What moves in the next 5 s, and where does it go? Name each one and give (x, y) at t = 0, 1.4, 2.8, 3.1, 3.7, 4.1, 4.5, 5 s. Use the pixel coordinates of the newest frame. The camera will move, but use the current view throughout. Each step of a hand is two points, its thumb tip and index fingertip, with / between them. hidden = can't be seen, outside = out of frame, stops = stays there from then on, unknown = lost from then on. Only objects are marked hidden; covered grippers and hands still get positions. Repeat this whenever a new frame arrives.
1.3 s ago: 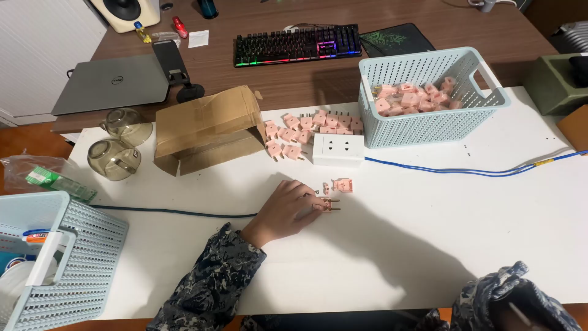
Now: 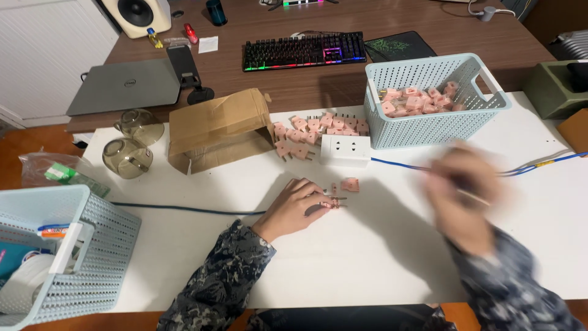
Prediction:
clear-handled screwdriver: (469, 194) (361, 200) stops
left hand: (328, 210)/(330, 204) (328, 209)/(329, 207) (328, 197)/(328, 198) (328, 197)/(327, 199) (329, 198)/(327, 199) (332, 201)/(330, 198) stops
right hand: (428, 186)/(446, 200) (345, 204)/(348, 202) (341, 198)/(340, 196) (340, 198)/(339, 195) (337, 198)/(338, 195) (339, 198)/(339, 194) (339, 198)/(339, 196) (346, 200)/(347, 197)

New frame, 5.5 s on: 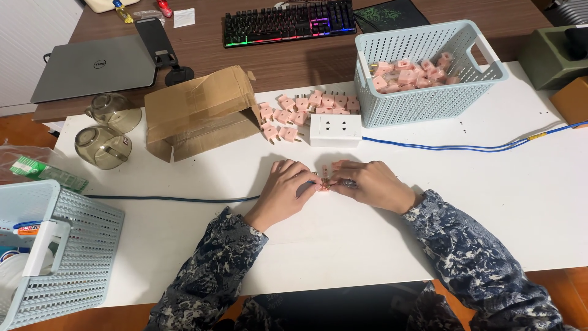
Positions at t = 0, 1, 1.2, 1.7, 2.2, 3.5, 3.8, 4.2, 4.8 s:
clear-handled screwdriver: (349, 183) (349, 186) (348, 185) (349, 160) (342, 161) (332, 172) stops
right hand: (330, 187)/(333, 181) (333, 187)/(334, 185) (336, 187)/(336, 185) (336, 172)/(332, 157) (340, 165)/(337, 142) (329, 175)/(324, 160) stops

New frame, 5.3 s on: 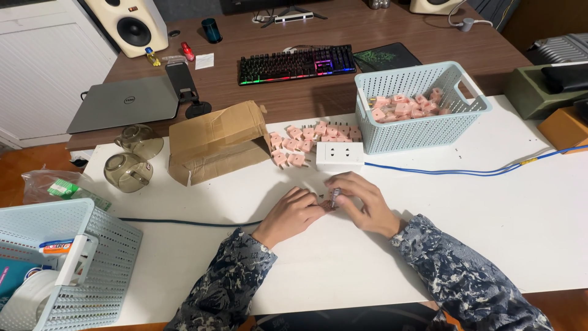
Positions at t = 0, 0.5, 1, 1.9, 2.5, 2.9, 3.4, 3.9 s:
clear-handled screwdriver: (335, 196) (334, 193) (337, 193) (334, 192) (357, 169) (355, 184) (352, 188) (348, 202)
left hand: (321, 209)/(316, 216) (322, 208)/(316, 215) (321, 207)/(315, 214) (318, 207)/(316, 213) (322, 211)/(325, 200) (321, 211)/(322, 204) (322, 211)/(325, 207) (326, 212)/(327, 200)
right hand: (335, 196)/(326, 185) (334, 193)/(329, 182) (335, 193)/(327, 180) (330, 195)/(325, 180) (348, 175)/(345, 159) (332, 193)/(332, 183) (334, 197)/(337, 187) (329, 211)/(334, 200)

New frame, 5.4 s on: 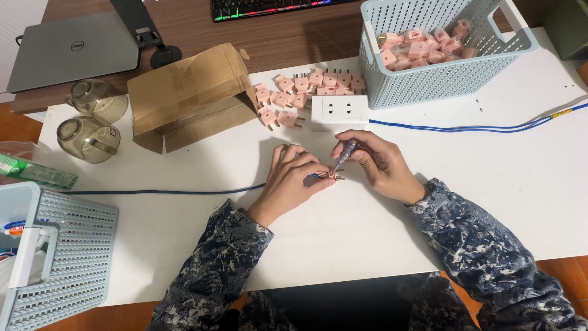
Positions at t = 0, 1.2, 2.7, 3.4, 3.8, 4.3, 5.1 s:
pink plug body with metal prongs: (330, 175) (330, 175) (325, 172) (327, 167) (327, 168) (325, 163) (326, 157)
pink plug cover: (345, 152) (345, 152) (345, 152) (341, 141) (331, 158) (328, 154) (326, 154)
clear-handled screwdriver: (345, 154) (342, 161) (382, 125) (363, 146) (357, 152) (350, 160) (354, 156)
left hand: (333, 182)/(326, 172) (332, 182)/(324, 174) (326, 189)/(321, 158) (316, 177)/(316, 156) (317, 168)/(319, 158) (317, 163)/(316, 152) (319, 167)/(313, 151)
right hand: (350, 153)/(336, 135) (335, 166)/(331, 147) (365, 130)/(365, 111) (342, 152)/(342, 134) (337, 154)/(331, 147) (333, 165)/(326, 141) (331, 165)/(328, 143)

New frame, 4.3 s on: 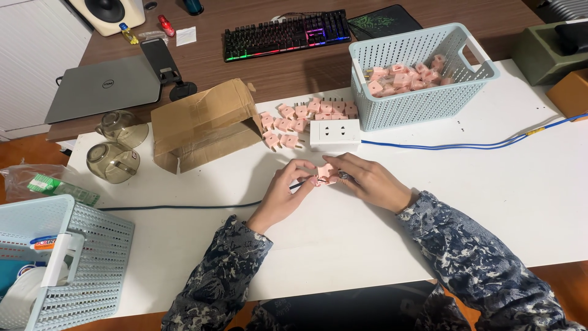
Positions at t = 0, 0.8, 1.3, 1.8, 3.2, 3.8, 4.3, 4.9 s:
pink plug body with metal prongs: (323, 179) (324, 174) (313, 164) (308, 162) (337, 164) (323, 162) (311, 156) (327, 169)
pink plug cover: (326, 171) (324, 171) (313, 162) (308, 161) (337, 163) (323, 160) (311, 154) hidden
clear-handled screwdriver: (345, 176) (349, 173) (348, 167) (344, 183) (358, 159) (359, 159) (357, 179) (344, 173)
dark blue cable: (197, 207) (200, 209) (203, 201) (200, 203) (245, 216) (205, 203) (198, 206) (206, 202)
left hand: (316, 180)/(315, 170) (318, 183)/(312, 169) (310, 171)/(309, 160) (303, 167)/(304, 154) (332, 173)/(331, 157) (321, 170)/(322, 160) (310, 163)/(308, 150) (325, 170)/(328, 168)
right hand: (330, 180)/(324, 160) (329, 181)/(326, 162) (331, 172)/(329, 161) (326, 185)/(322, 180) (336, 170)/(335, 153) (334, 154)/(332, 144) (322, 180)/(322, 175) (339, 168)/(331, 167)

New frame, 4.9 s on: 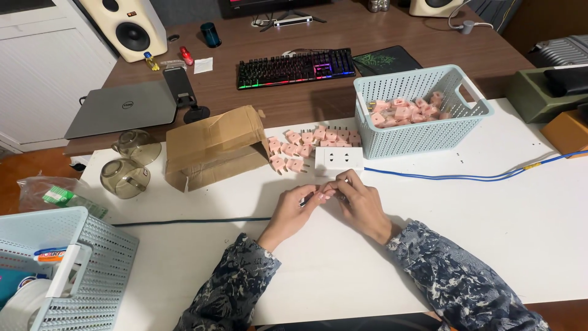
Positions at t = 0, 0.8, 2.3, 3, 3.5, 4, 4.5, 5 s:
pink plug body with metal prongs: (325, 192) (320, 193) (308, 181) (299, 173) (302, 172) (304, 174) (305, 173) (311, 177)
pink plug cover: hidden hidden (308, 180) (299, 172) (302, 172) (304, 173) (305, 173) (312, 177)
clear-handled screwdriver: (342, 197) (342, 200) (367, 173) (338, 176) (336, 185) (336, 189) (335, 182) (338, 183)
dark blue cable: (204, 220) (204, 223) (202, 227) (201, 227) (201, 228) (202, 230) (203, 232) (207, 232)
left hand: (323, 193)/(326, 191) (321, 194)/(325, 190) (300, 178)/(305, 180) (290, 170)/(295, 177) (292, 173)/(294, 180) (297, 175)/(298, 181) (302, 180)/(300, 178) (307, 185)/(304, 180)
right hand: (337, 192)/(329, 190) (333, 194)/(327, 192) (354, 177)/(352, 161) (347, 181)/(343, 172) (336, 190)/(339, 183) (333, 193)/(336, 187) (339, 186)/(340, 182) (336, 187)/(338, 183)

